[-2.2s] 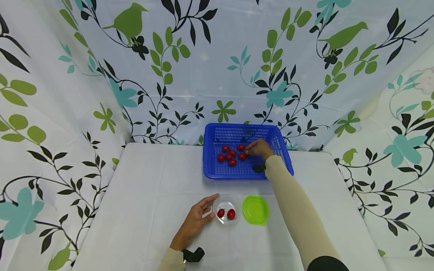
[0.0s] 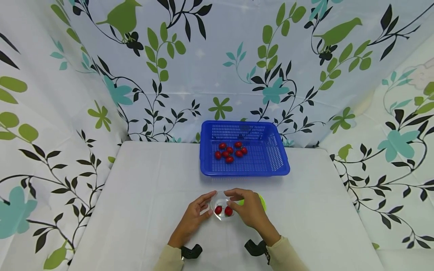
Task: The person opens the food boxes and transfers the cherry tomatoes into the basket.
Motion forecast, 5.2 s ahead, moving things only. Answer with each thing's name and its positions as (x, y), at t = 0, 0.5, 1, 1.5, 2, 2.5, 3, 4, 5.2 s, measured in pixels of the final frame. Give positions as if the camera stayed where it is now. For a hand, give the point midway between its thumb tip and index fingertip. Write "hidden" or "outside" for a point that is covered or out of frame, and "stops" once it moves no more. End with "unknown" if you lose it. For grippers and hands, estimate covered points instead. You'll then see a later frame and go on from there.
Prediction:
red cherry tomato: (229, 212) (229, 212) (226, 212) (223, 213) (220, 212) (219, 211) (221, 207) (227, 193) (236, 166)
right hand: (223, 197) (221, 204) (220, 205) (216, 209) (214, 210) (214, 212) (215, 206) (223, 191) (232, 165)

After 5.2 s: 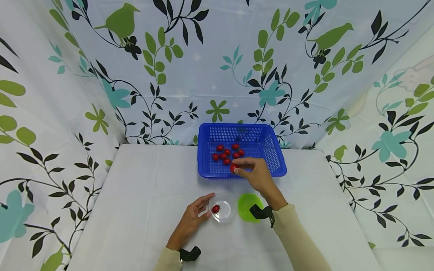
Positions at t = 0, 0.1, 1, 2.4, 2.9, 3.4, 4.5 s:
red cherry tomato: (233, 168) (235, 166) (242, 151) (245, 143) (245, 144) (246, 145) (244, 151)
right hand: (230, 166) (231, 164) (239, 150) (242, 142) (242, 142) (243, 144) (241, 149)

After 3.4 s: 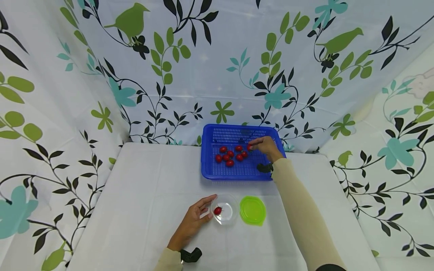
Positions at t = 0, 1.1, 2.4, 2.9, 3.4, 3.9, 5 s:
red cherry tomato: (250, 147) (248, 153) (245, 155) stops
right hand: (246, 146) (245, 151) (244, 147) (243, 141) (242, 147) (236, 166) (218, 201)

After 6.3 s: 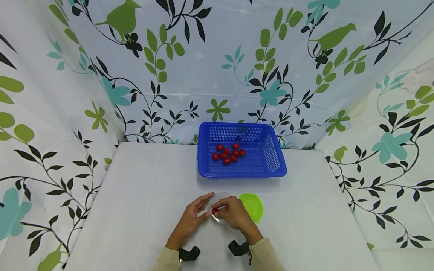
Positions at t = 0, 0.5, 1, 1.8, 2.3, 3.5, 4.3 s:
red cherry tomato: (215, 211) (217, 208) (221, 203) (225, 193) (227, 185) (236, 164) (240, 158)
right hand: (210, 211) (212, 208) (215, 203) (220, 193) (222, 185) (230, 164) (235, 157)

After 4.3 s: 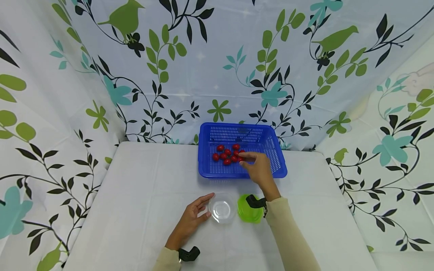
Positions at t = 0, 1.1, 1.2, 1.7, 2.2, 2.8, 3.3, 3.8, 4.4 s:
red cherry tomato: (241, 159) (245, 151) (246, 150) (247, 148) (248, 147) (248, 147) (249, 148) (250, 152) (248, 154)
right hand: (236, 158) (241, 150) (241, 150) (243, 148) (244, 147) (244, 147) (245, 149) (245, 151) (244, 153)

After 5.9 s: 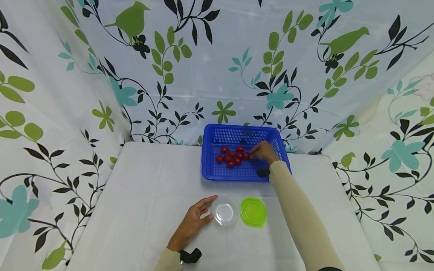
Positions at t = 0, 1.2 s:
left hand: (212, 205) (198, 189)

